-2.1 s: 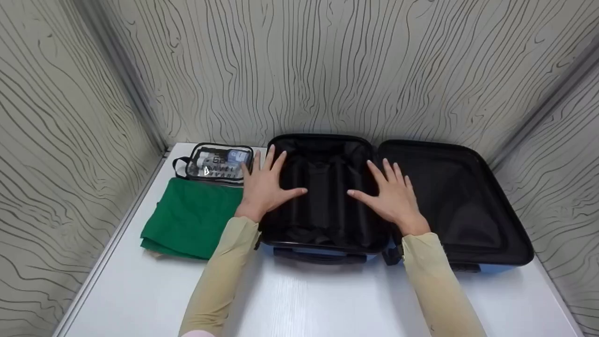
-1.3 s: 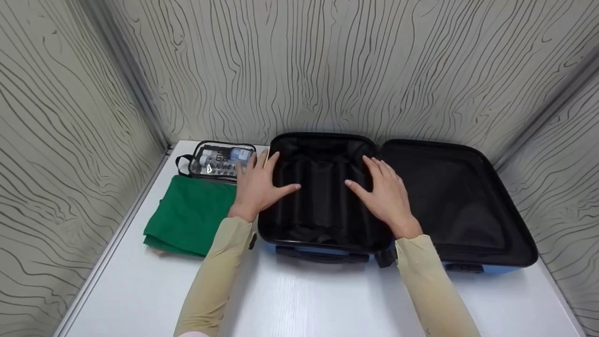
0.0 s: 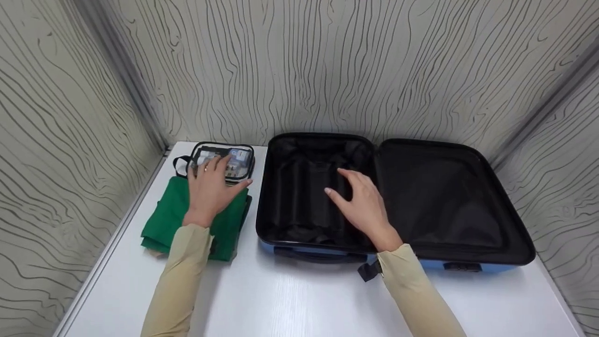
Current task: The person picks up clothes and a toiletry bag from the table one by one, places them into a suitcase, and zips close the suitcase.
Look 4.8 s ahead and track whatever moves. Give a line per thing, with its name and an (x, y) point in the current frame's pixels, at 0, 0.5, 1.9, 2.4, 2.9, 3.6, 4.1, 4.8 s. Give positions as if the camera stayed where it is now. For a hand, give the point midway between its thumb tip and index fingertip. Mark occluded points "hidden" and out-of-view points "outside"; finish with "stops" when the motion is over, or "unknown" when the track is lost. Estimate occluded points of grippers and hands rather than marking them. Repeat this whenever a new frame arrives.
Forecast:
folded green shirt: (197, 219) (197, 219) (197, 219) (201, 220) (203, 217) (205, 216) (209, 217) (211, 203)
left hand: (247, 176) (225, 178) (185, 211) (185, 214) (184, 215) (185, 220) (184, 211) (189, 182)
right hand: (339, 188) (318, 190) (261, 213) (246, 212) (236, 222) (239, 234) stops

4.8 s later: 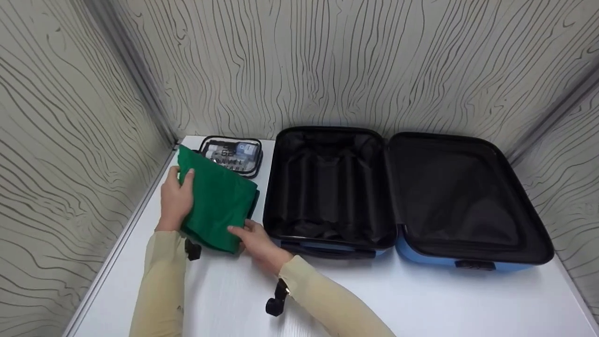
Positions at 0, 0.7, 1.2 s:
folded green shirt: (215, 199) (218, 185) (222, 174)
left hand: (197, 177) (204, 160) (206, 152)
right hand: (244, 231) (246, 221) (243, 206)

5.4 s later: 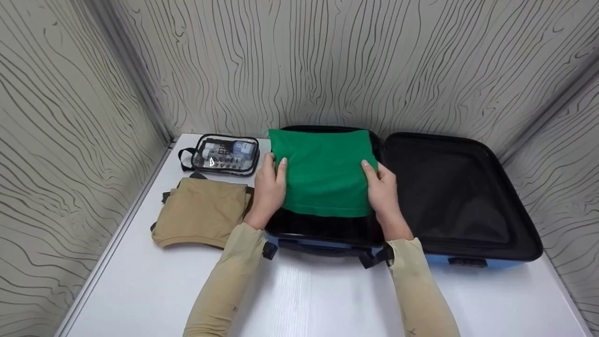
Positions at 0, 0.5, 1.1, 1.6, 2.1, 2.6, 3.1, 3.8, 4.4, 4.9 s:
folded green shirt: (324, 173) (327, 178) (327, 185) (328, 191) (328, 197) (326, 202) (327, 204) (326, 207) stops
left hand: (292, 166) (295, 172) (297, 178) (298, 183) (299, 190) (298, 194) (300, 196) (298, 204) (297, 216) (297, 212)
right hand: (367, 172) (371, 179) (371, 182) (371, 187) (371, 196) (369, 201) (368, 203) (364, 208) (362, 218) (360, 217)

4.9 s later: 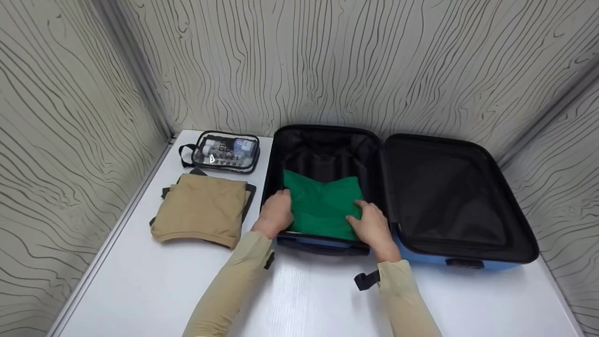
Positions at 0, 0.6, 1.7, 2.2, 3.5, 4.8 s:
left hand: (296, 210) (298, 198) (285, 184) (262, 180) (201, 174) (183, 200)
right hand: (359, 216) (356, 207) (337, 196) (325, 192) (289, 191) (249, 205)

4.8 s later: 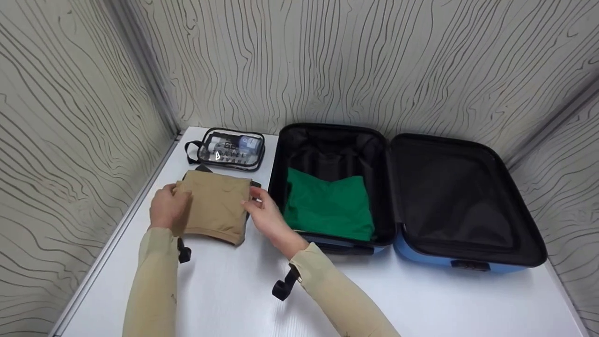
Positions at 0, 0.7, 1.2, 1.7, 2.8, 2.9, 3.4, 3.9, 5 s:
folded tan shirt: (211, 206) (212, 206) (215, 207) (216, 206) (222, 189) (224, 188) (226, 188) (231, 188) (259, 180)
left hand: (188, 197) (191, 211) (193, 206) (199, 200) (205, 171) (206, 170) (208, 168) (208, 168) (230, 167)
right hand: (254, 203) (250, 223) (247, 228) (247, 227) (243, 219) (242, 219) (245, 211) (254, 202) (293, 185)

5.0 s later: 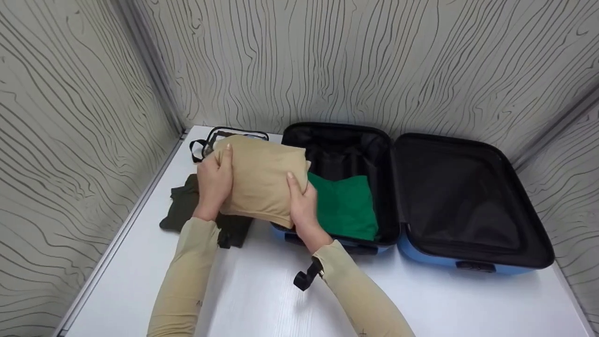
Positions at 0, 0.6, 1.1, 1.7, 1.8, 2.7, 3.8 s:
folded tan shirt: (262, 179) (281, 175) (293, 176) (308, 173) (312, 172) (326, 174) (335, 184)
left hand: (234, 165) (252, 165) (267, 163) (283, 161) (284, 161) (294, 162) (304, 171)
right hand: (296, 184) (318, 178) (331, 177) (349, 170) (351, 171) (368, 173) (378, 186)

